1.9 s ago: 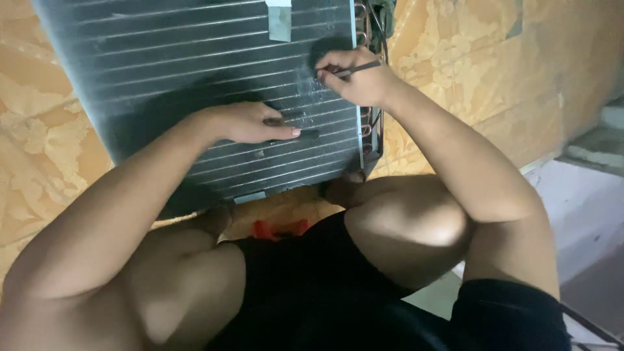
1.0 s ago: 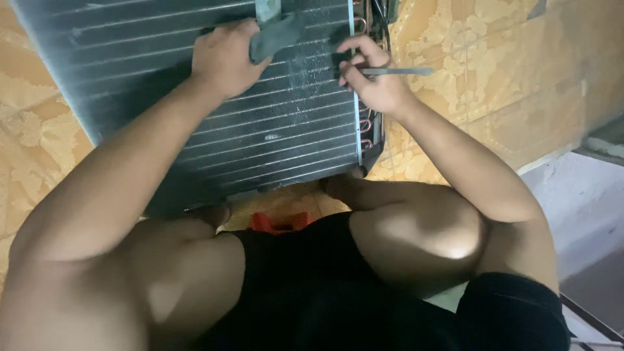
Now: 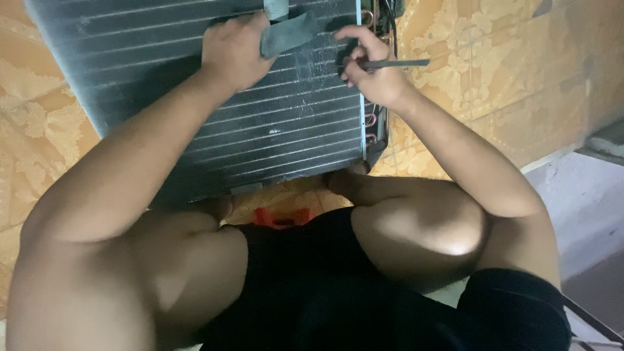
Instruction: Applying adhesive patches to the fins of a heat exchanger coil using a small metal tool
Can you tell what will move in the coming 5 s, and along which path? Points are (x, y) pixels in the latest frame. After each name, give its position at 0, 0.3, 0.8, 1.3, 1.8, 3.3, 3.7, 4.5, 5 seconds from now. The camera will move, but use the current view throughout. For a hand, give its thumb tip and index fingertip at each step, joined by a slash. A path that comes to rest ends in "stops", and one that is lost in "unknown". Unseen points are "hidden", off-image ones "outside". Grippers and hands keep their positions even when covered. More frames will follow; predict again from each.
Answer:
thin metal tool: (385, 64) (385, 60) (383, 65) (381, 70) (386, 57) (364, 65) (363, 66) (360, 71) (364, 74)
light grey adhesive patch strip: (281, 37) (280, 38) (282, 39) (282, 41) (283, 41) (285, 68) (285, 64) (267, 72) (266, 71)
left hand: (273, 52)/(270, 26) (274, 55)/(268, 25) (274, 50)/(271, 33) (274, 56)/(270, 33) (271, 55)/(268, 38) (284, 61)/(283, 74) (281, 58)/(280, 69) (277, 66)/(260, 70) (276, 48)/(260, 62)
right hand: (348, 65)/(336, 38) (345, 66)/(340, 44) (345, 69)/(340, 47) (346, 73)/(339, 52) (344, 68)/(339, 50) (327, 55)/(331, 60) (329, 53)/(325, 44) (328, 56)/(322, 45) (333, 56)/(320, 48)

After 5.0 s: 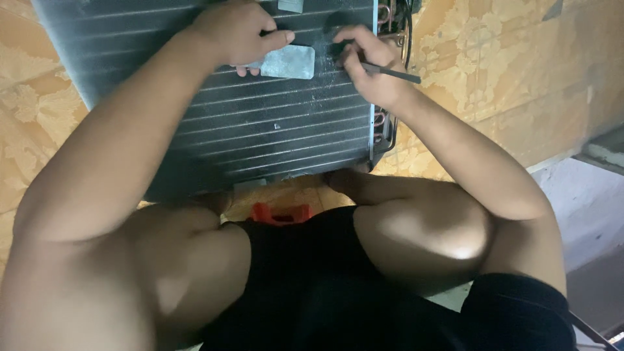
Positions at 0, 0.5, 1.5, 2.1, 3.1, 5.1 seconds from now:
thin metal tool: (380, 69) (376, 68) (379, 68) (374, 68) (265, 81) hidden
light grey adhesive patch strip: (277, 61) (276, 62) (277, 64) (278, 61) (271, 75) (271, 75)
left hand: (290, 37)/(271, 51) (288, 38)/(265, 59) (287, 36)/(269, 57) (288, 36)/(267, 59) (283, 54)/(269, 54) unknown
right hand: (349, 49)/(336, 40) (350, 49)/(334, 48) (346, 60)/(342, 55) (341, 60)/(338, 53) (368, 53)/(359, 89) unknown

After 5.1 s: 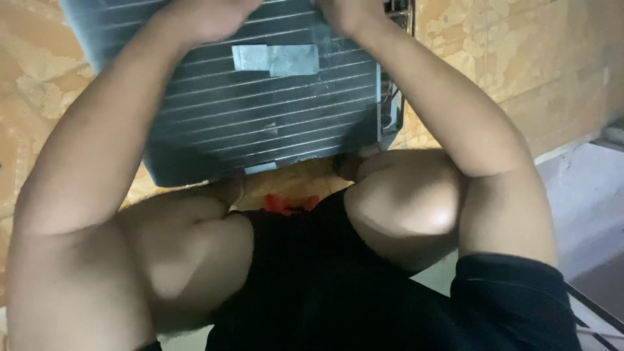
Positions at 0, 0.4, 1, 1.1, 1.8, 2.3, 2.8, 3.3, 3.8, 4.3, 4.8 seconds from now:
thin metal tool: hidden hidden (309, 78) (311, 77) (311, 76) (308, 77) (305, 76) (305, 77) (295, 73) (164, 90) (109, 155)
grey adhesive patch with pale band: hidden hidden (395, 24) (397, 26) (393, 33) (389, 33) (386, 35) (381, 36) (401, 37) (368, 55) (207, 48)

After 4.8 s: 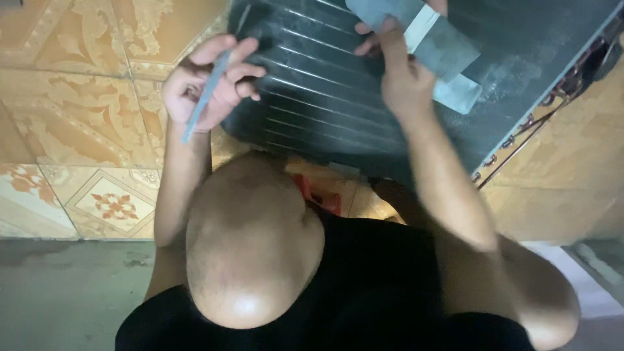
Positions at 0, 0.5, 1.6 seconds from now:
thin metal tool: (215, 78) (193, 73) (214, 89)
grey adhesive patch with pale band: (419, 29) (339, 77) (327, 80)
left hand: (209, 73)/(234, 39) (230, 55)/(251, 68) (247, 75)/(255, 75)
right hand: (389, 29)/(385, 19) (323, 76)/(331, 49) (310, 77)/(320, 56)

